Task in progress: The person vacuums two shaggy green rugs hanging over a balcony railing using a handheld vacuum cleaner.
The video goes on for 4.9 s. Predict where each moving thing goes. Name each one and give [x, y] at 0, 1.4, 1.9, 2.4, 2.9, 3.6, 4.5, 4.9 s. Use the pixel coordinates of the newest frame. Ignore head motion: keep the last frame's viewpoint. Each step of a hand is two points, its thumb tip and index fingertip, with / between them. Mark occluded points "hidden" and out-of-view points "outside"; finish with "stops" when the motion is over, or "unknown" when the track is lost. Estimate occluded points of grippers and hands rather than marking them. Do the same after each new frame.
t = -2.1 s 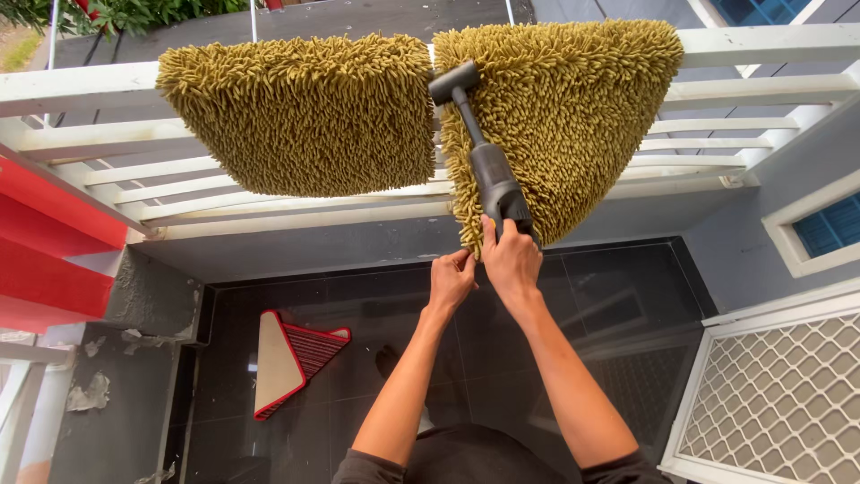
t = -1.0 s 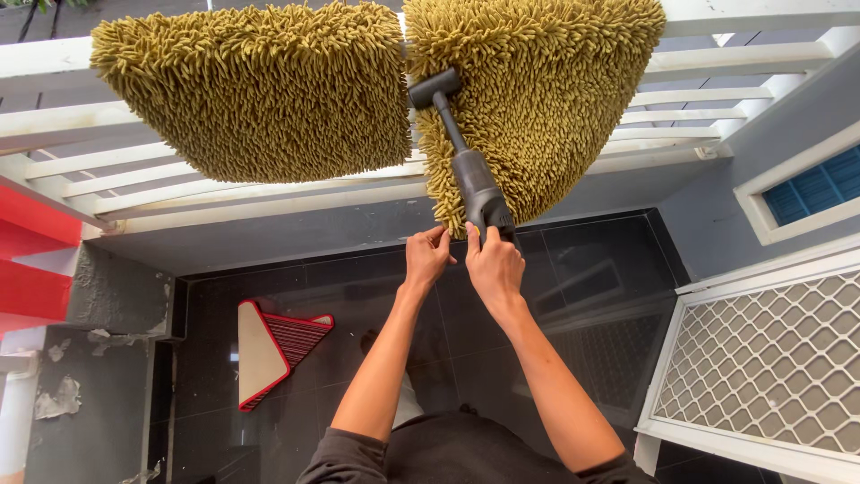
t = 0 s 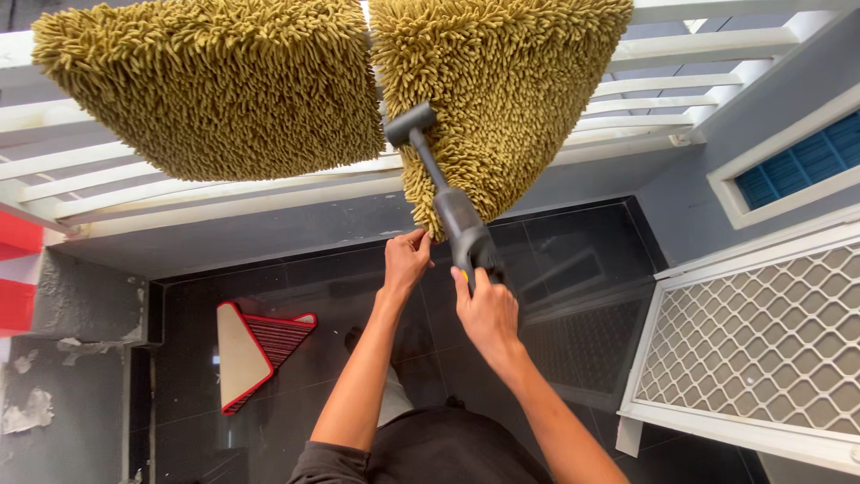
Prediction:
dark gray handheld vacuum: [454, 210] [468, 229] [479, 239] [486, 282] [478, 159] [480, 260] [478, 248] [479, 299]
right hand: [455, 272]/[475, 287] [476, 293]/[484, 316] [492, 301]/[496, 323] [501, 346]/[499, 373] [479, 210]/[481, 231] [488, 316]/[488, 341] [488, 301]/[488, 327] [501, 356]/[498, 392]

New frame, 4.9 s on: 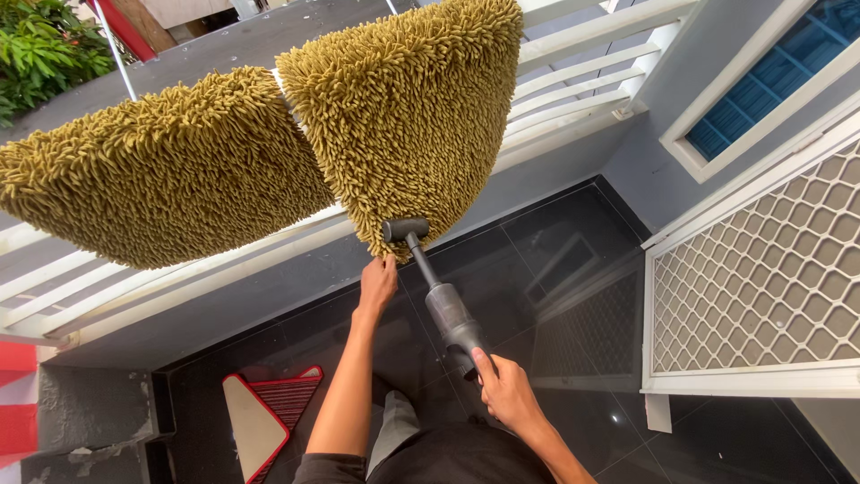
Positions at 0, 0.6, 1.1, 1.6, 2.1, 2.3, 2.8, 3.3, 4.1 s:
dark gray handheld vacuum: [443, 302] [428, 184] [439, 274] [423, 182] [438, 224] [445, 265] [425, 157] [434, 234] [416, 158]
right hand: [477, 351]/[484, 386] [438, 229]/[445, 249] [455, 323]/[464, 345] [433, 230]/[443, 249] [450, 275]/[461, 291] [460, 319]/[467, 341] [426, 206]/[439, 223] [443, 285]/[451, 297] [418, 214]/[432, 234]

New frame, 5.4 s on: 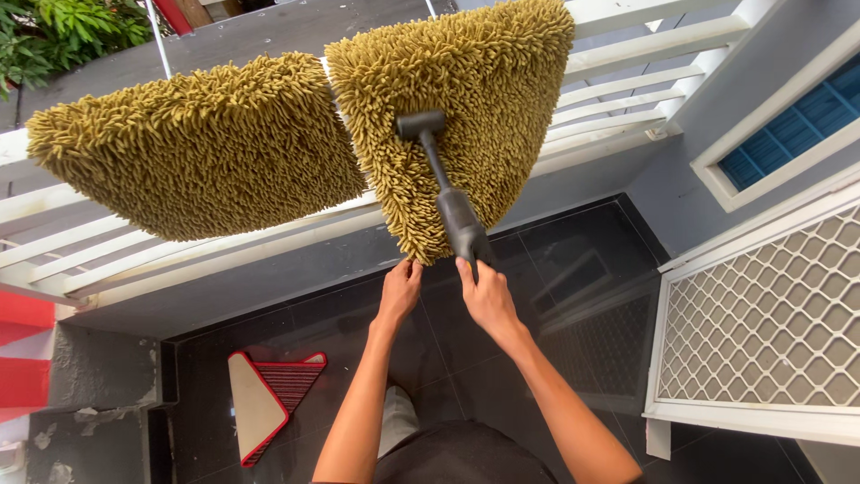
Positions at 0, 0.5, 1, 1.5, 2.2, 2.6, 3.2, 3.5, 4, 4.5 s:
dark gray handheld vacuum: [454, 208] [468, 263] [474, 277] [509, 273] [538, 236] [560, 273] [553, 374] [573, 413] [632, 466] [615, 462]
shaggy olive green rug: [450, 118] [431, 124] stops
left hand: [419, 259]/[417, 265] outside outside outside [538, 474]/[534, 465] [548, 300]/[541, 301] [516, 284]/[514, 293] [554, 310]/[549, 330] [600, 358]/[593, 375] [584, 380]/[587, 392]
right hand: [461, 259]/[468, 276] [491, 323]/[495, 345] [502, 337]/[507, 362] [529, 333]/[532, 359] [559, 294]/[559, 321] [584, 343]/[581, 371] [584, 449]/[602, 479] outside outside outside

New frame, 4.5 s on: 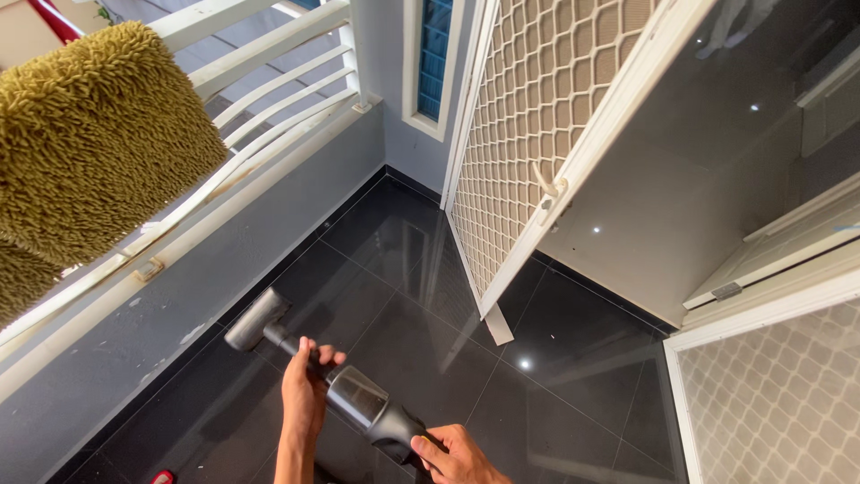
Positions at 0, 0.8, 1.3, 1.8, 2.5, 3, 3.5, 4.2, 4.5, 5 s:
dark gray handheld vacuum: [353, 394] [339, 344] [259, 341] [248, 324] [189, 278] [195, 286] [221, 277] [268, 263] [256, 227] [216, 163]
shaggy olive green rug: [97, 141] [97, 141] [97, 141] [97, 141] [97, 141] [43, 143] [34, 127] [25, 127] [39, 115] [64, 76]
left hand: [301, 345]/[315, 353] [353, 409]/[357, 418] [267, 414]/[273, 415] [233, 393]/[247, 394] [221, 309]/[230, 328] [235, 310]/[242, 330] [263, 303]/[272, 320] [303, 290]/[316, 306] [288, 251]/[298, 275] [250, 185]/[262, 202]
right hand: [414, 439]/[440, 465] [363, 425]/[349, 435] [302, 303]/[301, 302] [249, 273]/[251, 284] [241, 214]/[249, 231] [239, 199]/[247, 185] [228, 169]/[235, 167] [272, 227]/[269, 229] [279, 221]/[273, 224] [280, 215]/[272, 222]

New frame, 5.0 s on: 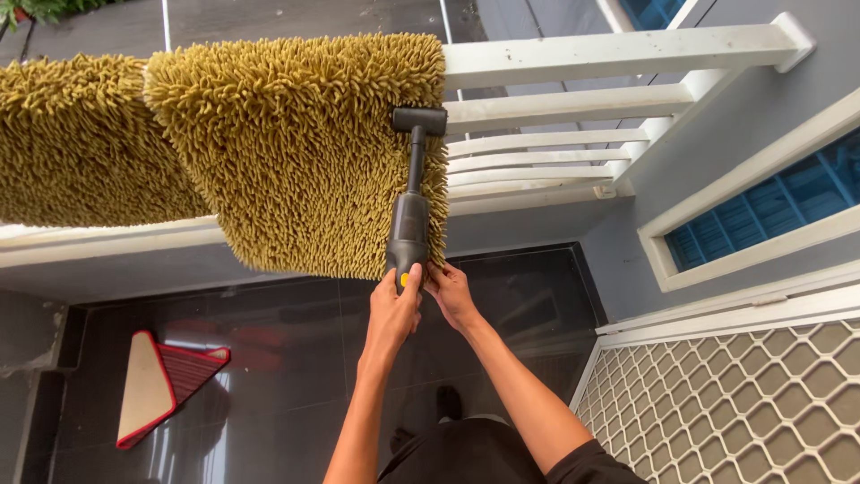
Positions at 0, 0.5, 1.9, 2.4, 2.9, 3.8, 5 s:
dark gray handheld vacuum: [410, 216] [407, 310] [400, 245] [406, 263] [399, 248] [392, 261] [411, 279]
shaggy olive green rug: [312, 151] [312, 153] [326, 158] [331, 154] [332, 156] [327, 155] [324, 164]
left hand: [420, 266]/[419, 284] [417, 366]/[409, 384] [412, 295]/[407, 311] [427, 337]/[421, 323] [413, 309]/[417, 321] [405, 315]/[408, 332] [424, 345]/[426, 364]

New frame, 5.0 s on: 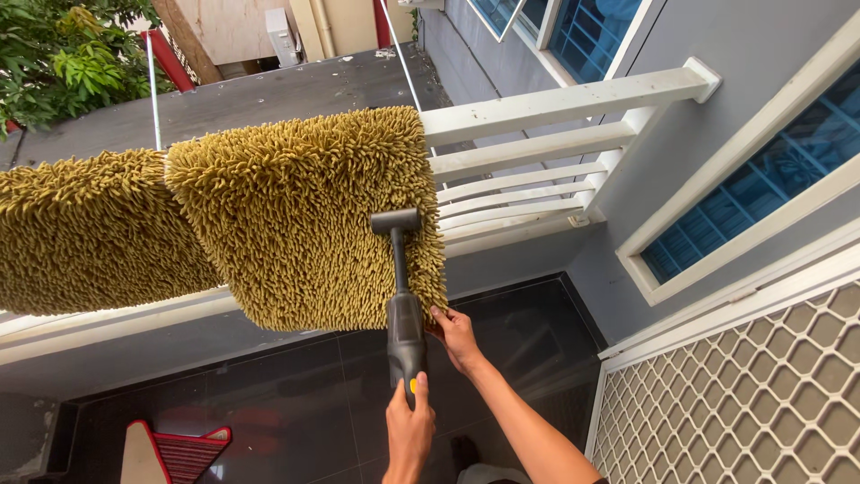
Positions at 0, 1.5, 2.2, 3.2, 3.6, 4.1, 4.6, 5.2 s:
dark gray handheld vacuum: [404, 315] [393, 274] [392, 342] [391, 267] [394, 261] [390, 264] [393, 299] [390, 288]
shaggy olive green rug: [316, 219] [310, 214] [330, 193] [320, 210] [322, 219] [314, 225] [329, 208] [310, 212]
left hand: [423, 376]/[428, 396] [402, 322]/[404, 346] [405, 401]/[406, 421] [391, 318]/[398, 339] [399, 306]/[402, 331] [399, 309]/[398, 326] [403, 348]/[408, 364] [403, 344]/[407, 365]
right hand: [434, 308]/[424, 310] [430, 304]/[420, 309] [409, 287]/[407, 293] [427, 305]/[423, 300] [429, 308]/[423, 308] [426, 308]/[419, 307] [432, 303]/[426, 302] [430, 310]/[422, 303]

